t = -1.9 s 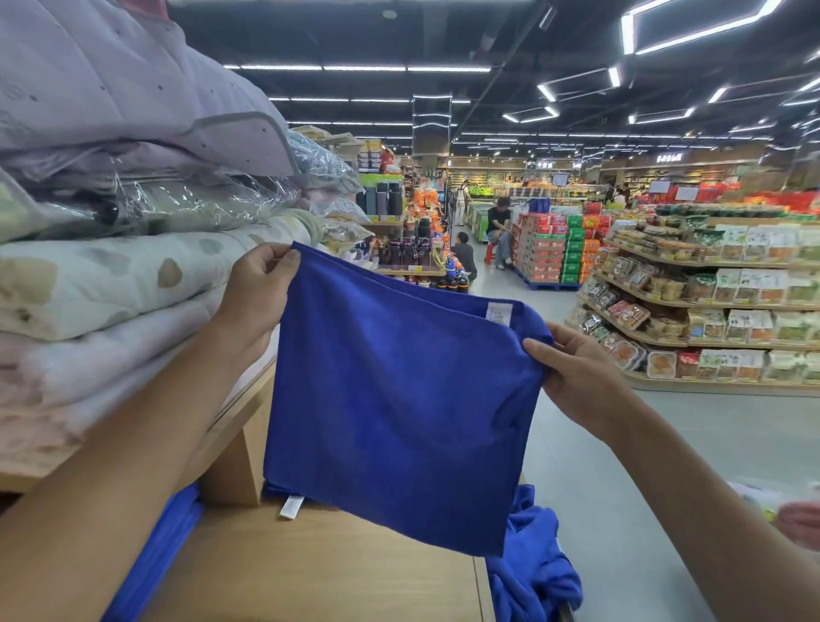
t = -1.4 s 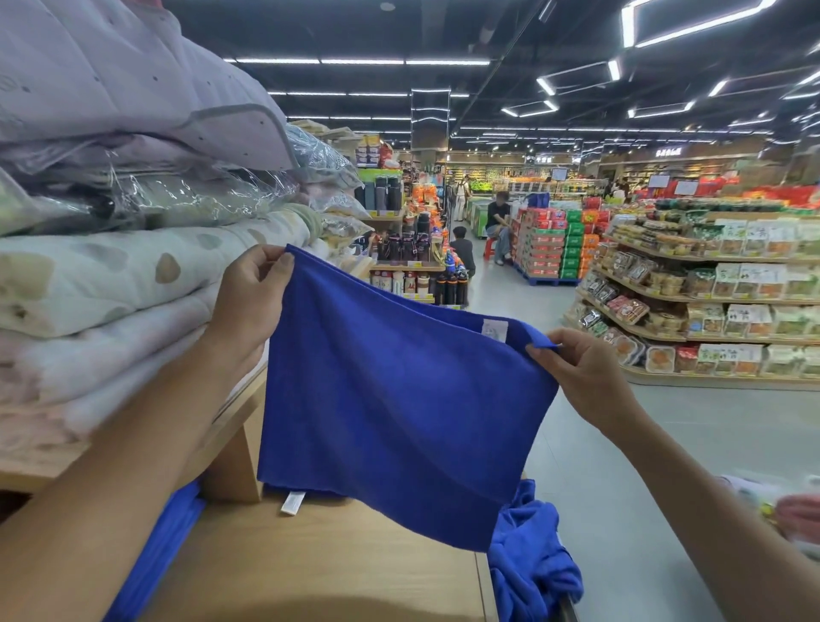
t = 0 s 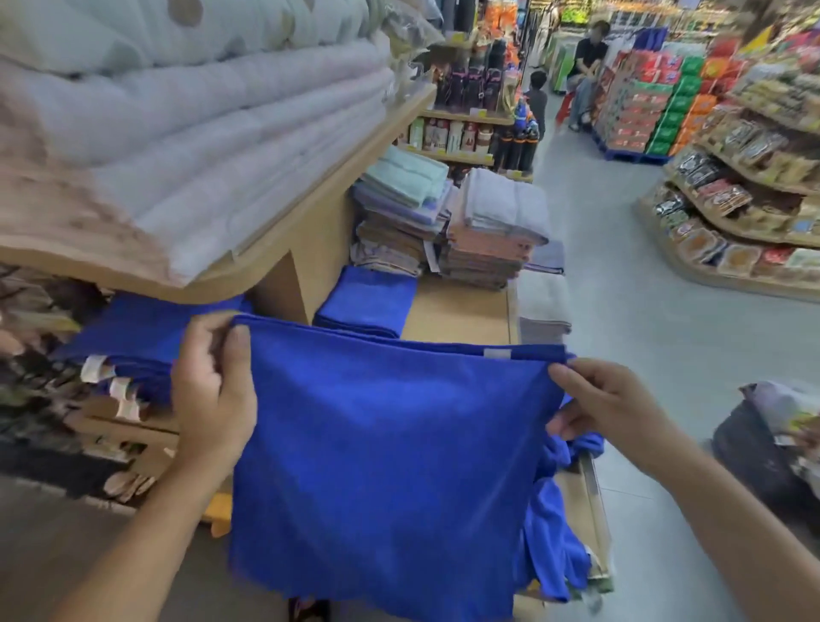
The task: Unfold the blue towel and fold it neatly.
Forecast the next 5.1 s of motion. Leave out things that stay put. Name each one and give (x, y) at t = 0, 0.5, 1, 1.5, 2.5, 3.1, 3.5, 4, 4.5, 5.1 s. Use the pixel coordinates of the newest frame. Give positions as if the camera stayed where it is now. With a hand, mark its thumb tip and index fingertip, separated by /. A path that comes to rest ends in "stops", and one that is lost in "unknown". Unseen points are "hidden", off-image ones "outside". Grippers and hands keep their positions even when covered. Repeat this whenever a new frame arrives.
blue towel: (387, 462) (394, 437) (397, 410) (392, 361) (390, 398) (390, 401) (391, 399) (391, 403) (380, 394) (380, 394)
left hand: (233, 326)/(243, 315) (270, 330)/(274, 335) (292, 298)/(301, 306) (296, 258)/(300, 259) (341, 447)/(341, 432) (330, 441)/(335, 433) (338, 451)/(337, 436) (335, 421)/(344, 420) (354, 402)/(348, 365) (362, 387)/(355, 350)
right hand: (552, 373)/(548, 391) (513, 380)/(514, 387) (511, 336)/(507, 343) (504, 281)/(503, 280) (455, 453)/(454, 435) (463, 459)/(461, 443) (459, 416)/(465, 425) (428, 441)/(432, 438) (379, 397)/(403, 373) (439, 390)/(476, 365)

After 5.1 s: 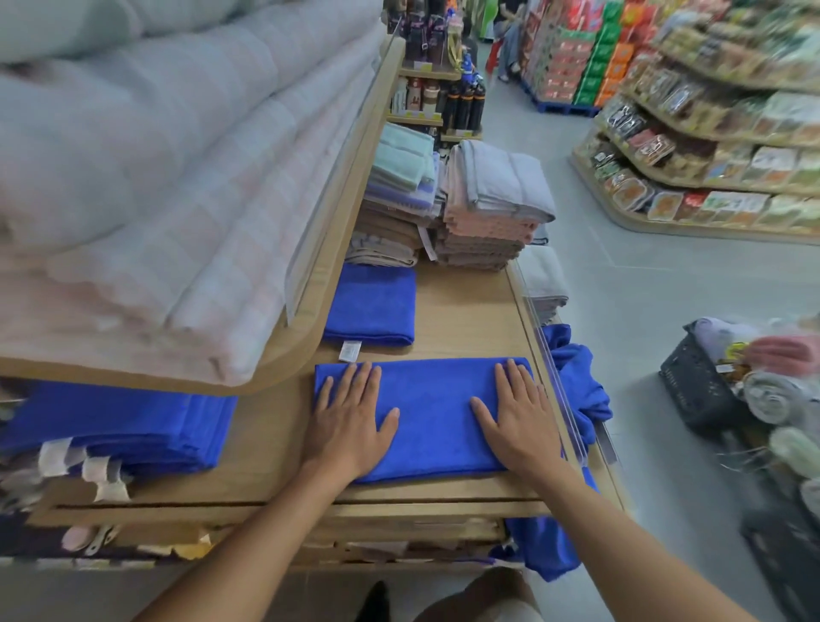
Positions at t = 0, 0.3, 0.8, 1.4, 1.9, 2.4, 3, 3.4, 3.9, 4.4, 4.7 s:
blue towel: (429, 418) (429, 418) (435, 420) (399, 432) (366, 426) (373, 415) (374, 401) (420, 362) (376, 287) (368, 292) (369, 292)
left hand: (393, 406)/(372, 363) (419, 411)/(403, 365) (426, 416)/(407, 371) (415, 416)/(409, 377) (304, 396)/(307, 378) (353, 406)/(345, 366) (342, 381)/(309, 354) (390, 388)/(391, 374) (350, 309)/(352, 315) (339, 330)/(345, 341) (452, 378)/(450, 363)
right hand: (477, 396)/(506, 361) (493, 412)/(545, 376) (510, 384)/(521, 393) (418, 346)/(427, 330) (374, 361)/(365, 361) (376, 420)/(399, 373) (391, 401)/(400, 383) (439, 359)/(441, 339) (398, 304)/(405, 297) (400, 300)/(410, 289) (501, 306)/(494, 301)

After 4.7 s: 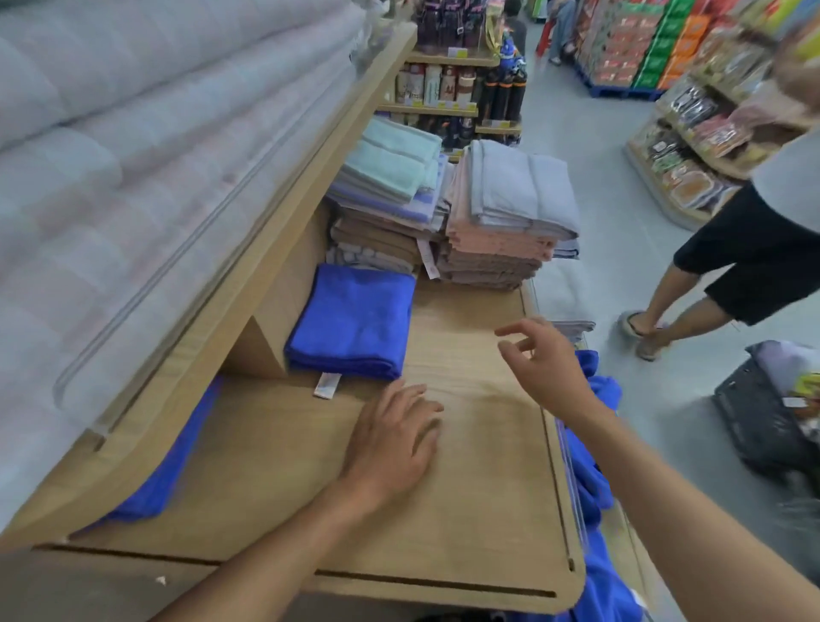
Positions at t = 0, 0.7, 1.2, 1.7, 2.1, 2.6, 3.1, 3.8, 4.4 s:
blue towel: hidden (585, 437) (627, 458) (748, 490) (501, 463) (465, 477) (476, 470) (488, 448) (481, 465)
left hand: (436, 427)/(439, 406) (517, 433)/(516, 387) (529, 437)/(523, 421) (690, 594)/(698, 561) (455, 475)/(467, 467) (388, 549)/(416, 511) (410, 495)/(399, 478) (483, 348)/(477, 359) (501, 299)/(524, 311)
right hand: (502, 344)/(494, 337) (600, 442)/(596, 436) (702, 415)/(689, 411) outside (514, 227)/(510, 215) outside/(427, 602) (477, 546)/(487, 573) (505, 542)/(502, 549) (504, 529)/(501, 550)

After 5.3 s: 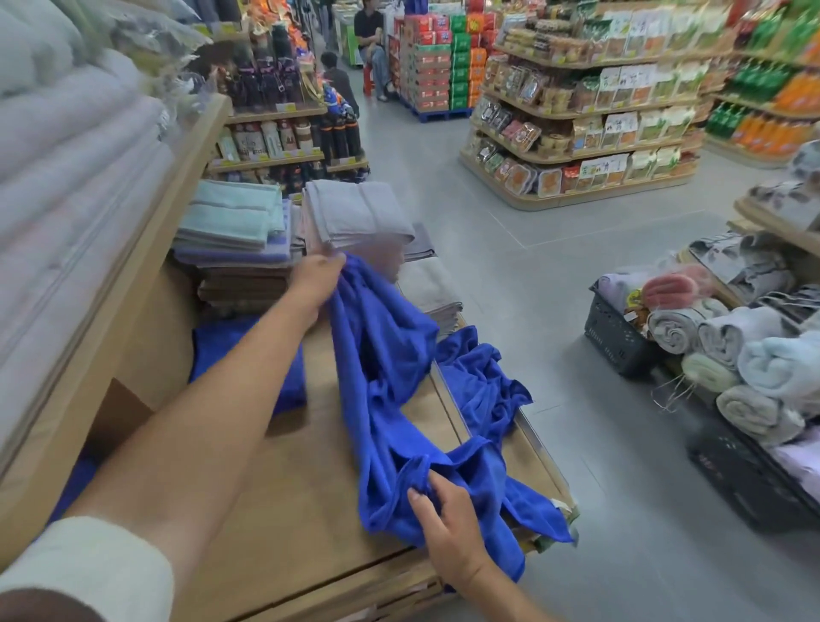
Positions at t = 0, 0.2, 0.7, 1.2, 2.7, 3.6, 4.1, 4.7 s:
blue towel: (391, 410) (375, 398) (354, 454) (363, 468) (361, 476) (389, 503) (399, 487) (405, 493)
left hand: (341, 257)/(345, 275) (311, 237)/(318, 269) (248, 404)/(249, 414) (316, 420)/(301, 394) (281, 450)/(277, 436) (276, 365)/(284, 340) (325, 351)/(330, 333) (354, 343)/(370, 325)
right hand: (410, 487)/(419, 509) (410, 485)/(422, 506) (418, 482)/(411, 492) (418, 480)/(421, 500) (421, 466)/(425, 508) (361, 392)/(357, 418) (364, 352)/(343, 364) (374, 315)/(368, 313)

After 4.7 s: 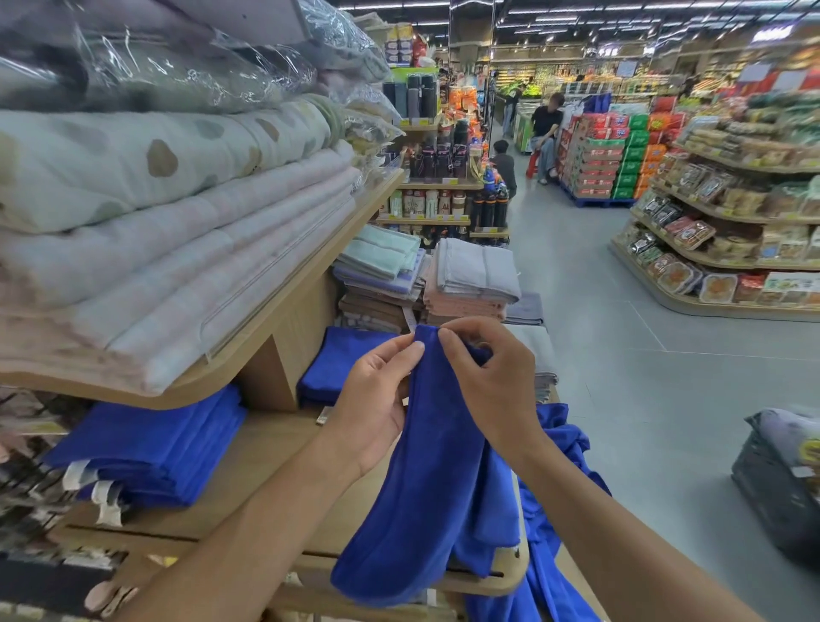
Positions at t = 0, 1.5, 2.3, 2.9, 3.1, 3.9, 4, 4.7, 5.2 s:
blue towel: (429, 475) (439, 316) (420, 402) (390, 508) (383, 484) (373, 481) (372, 511) (384, 523) (360, 422)
left hand: (426, 347)/(442, 339) (374, 102)/(385, 97) (195, 253)/(207, 252) (251, 424)/(258, 420) (259, 377)/(266, 376) (241, 419)/(249, 408) (231, 480)/(242, 467) (283, 476)/(280, 472) (212, 403)/(226, 383)
right hand: (446, 332)/(442, 328) (547, 311)/(555, 325) (657, 289)/(632, 288) (502, 413)/(503, 417) (480, 370)/(484, 374) (483, 399)/(481, 399) (494, 450)/(489, 446) (463, 460)/(464, 458) (492, 404)/(473, 392)

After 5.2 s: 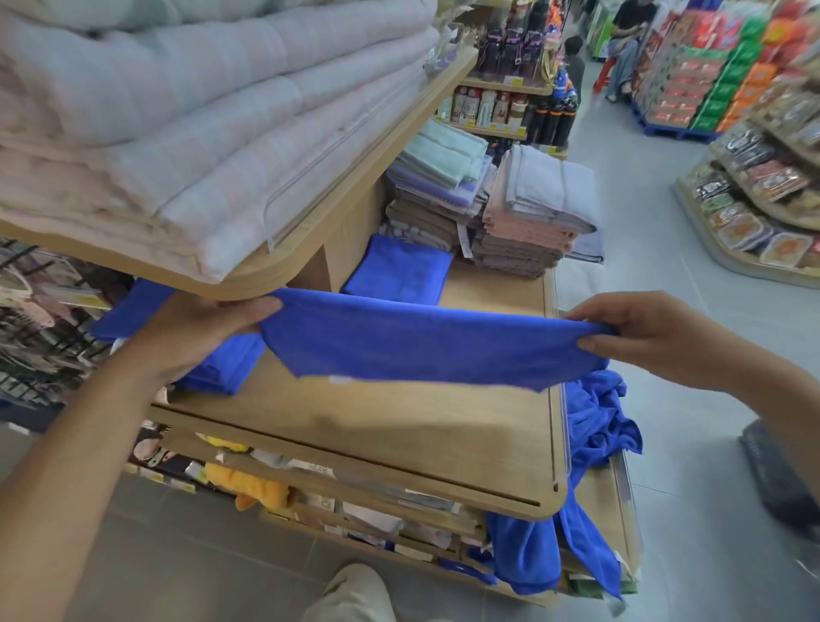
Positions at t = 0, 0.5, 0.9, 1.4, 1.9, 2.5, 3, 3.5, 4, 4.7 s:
blue towel: (429, 344) (423, 445) (419, 402) (417, 401) (419, 398) (445, 405) (401, 415) (407, 410) (410, 408) (413, 418)
left hand: (269, 300)/(280, 280) (314, 380)/(319, 378) (357, 354)/(363, 324) (409, 394)/(402, 356) (410, 395)/(402, 356) (463, 408)/(454, 368) (327, 371)/(344, 363) (417, 392)/(425, 369) (394, 453)/(397, 448) (407, 414)/(400, 375)
right hand: (577, 345)/(560, 328) (530, 402)/(520, 394) (510, 361)/(522, 331) (496, 384)/(511, 393) (497, 380)/(503, 379) (479, 341)/(480, 303) (356, 370)/(364, 370) (449, 461)/(452, 451) (459, 465)/(453, 457) (416, 424)/(436, 382)

